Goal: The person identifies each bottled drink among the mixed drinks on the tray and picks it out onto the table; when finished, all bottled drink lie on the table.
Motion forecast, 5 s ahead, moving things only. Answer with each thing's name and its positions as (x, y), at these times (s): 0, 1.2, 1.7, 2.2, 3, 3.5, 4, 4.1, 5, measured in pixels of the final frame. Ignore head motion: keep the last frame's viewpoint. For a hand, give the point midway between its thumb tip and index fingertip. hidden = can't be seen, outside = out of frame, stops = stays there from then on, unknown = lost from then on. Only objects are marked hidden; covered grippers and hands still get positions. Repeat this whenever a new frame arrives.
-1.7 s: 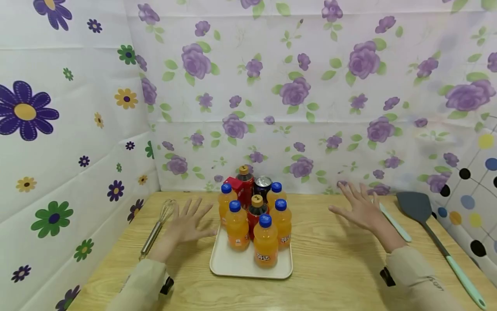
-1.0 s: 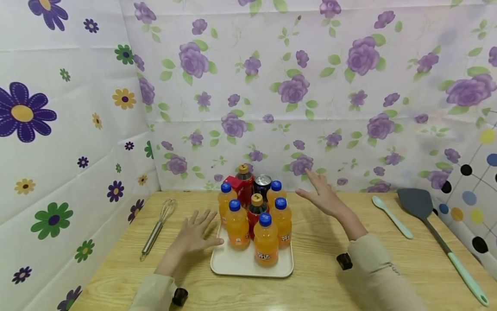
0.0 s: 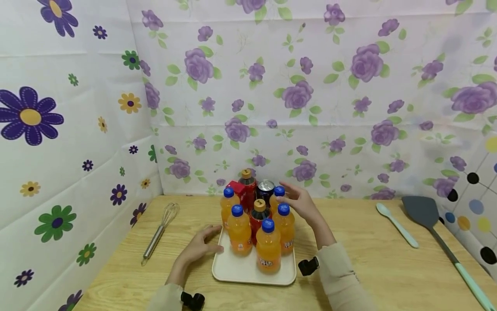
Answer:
orange soda bottle with blue cap: (278, 203) (277, 202) (279, 201) (292, 190) (352, 190) (361, 196) stops
right hand: (275, 189) (274, 194) (276, 191) (291, 170) (352, 168) (362, 174) (363, 175) (363, 175) (365, 160)

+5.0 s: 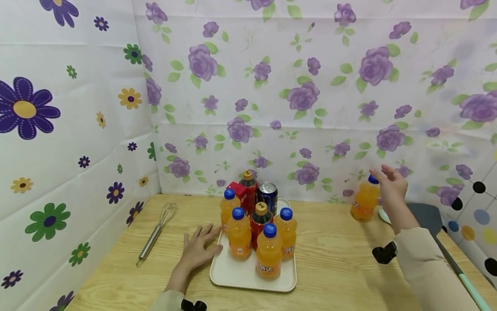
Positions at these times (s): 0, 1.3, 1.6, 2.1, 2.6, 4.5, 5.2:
orange soda bottle with blue cap: (287, 234) (287, 234) (287, 234) (286, 234) (287, 234) hidden (338, 199)
right hand: (370, 165) (306, 188) (291, 197) (276, 211) (274, 215) unknown

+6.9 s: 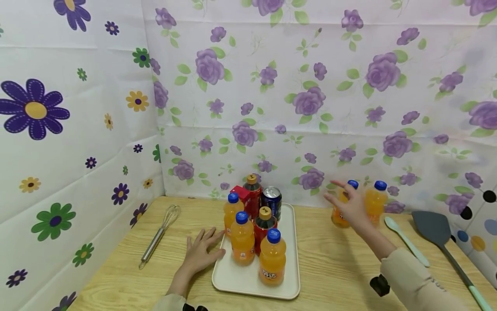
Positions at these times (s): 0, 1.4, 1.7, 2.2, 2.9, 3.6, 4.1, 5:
orange soda bottle with blue cap: (272, 259) (273, 259) (273, 259) (275, 260) (302, 233) (321, 204) stops
right hand: (322, 187) (260, 237) (259, 238) (262, 239) (291, 211) (311, 185) (315, 183) (310, 175)

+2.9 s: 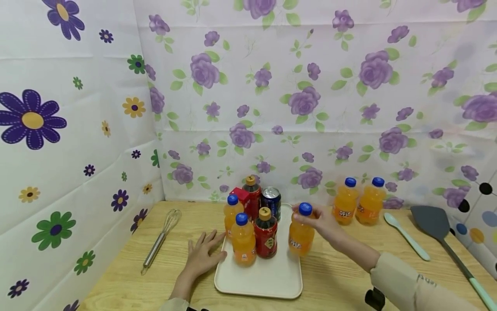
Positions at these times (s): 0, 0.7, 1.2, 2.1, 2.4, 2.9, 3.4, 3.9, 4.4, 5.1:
orange soda bottle with blue cap: (301, 232) (319, 203) stops
red tea bottle with gold cap: (266, 235) (266, 235) (266, 235) (266, 235) (266, 235) (266, 235) (266, 234) (266, 235) (267, 235) (306, 234)
right hand: (290, 210) (309, 184) (313, 182) (308, 174) (288, 187) (260, 203) (255, 213) (255, 214) (259, 214) (301, 212)

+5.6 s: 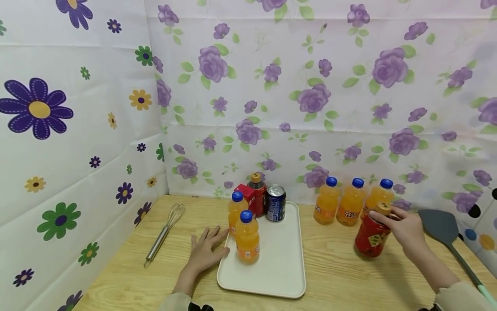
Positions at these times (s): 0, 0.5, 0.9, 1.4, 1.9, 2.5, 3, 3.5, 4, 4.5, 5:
red tea bottle with gold cap: (374, 233) (395, 234) (398, 237) stops
orange soda bottle with blue cap: (247, 238) (247, 238) (247, 238) (247, 238) (247, 238) (247, 238) (247, 238) (247, 238) (246, 240) (250, 241) (264, 237)
right hand: (371, 207) (396, 208) (398, 211) (393, 204) unknown

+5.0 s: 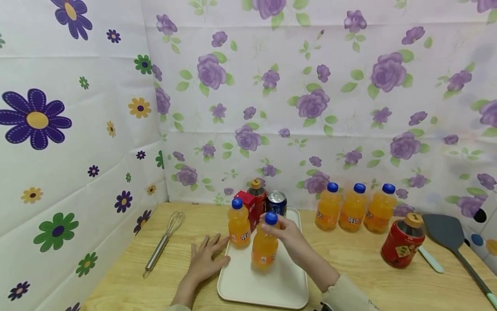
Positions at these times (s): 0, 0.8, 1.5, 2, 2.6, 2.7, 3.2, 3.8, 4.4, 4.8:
orange soda bottle with blue cap: (265, 244) (336, 227) (362, 238) (369, 240) stops
right hand: (257, 218) (326, 200) (354, 211) (360, 212) (359, 207) (361, 204) (351, 188) (304, 192) (257, 183) (250, 180)

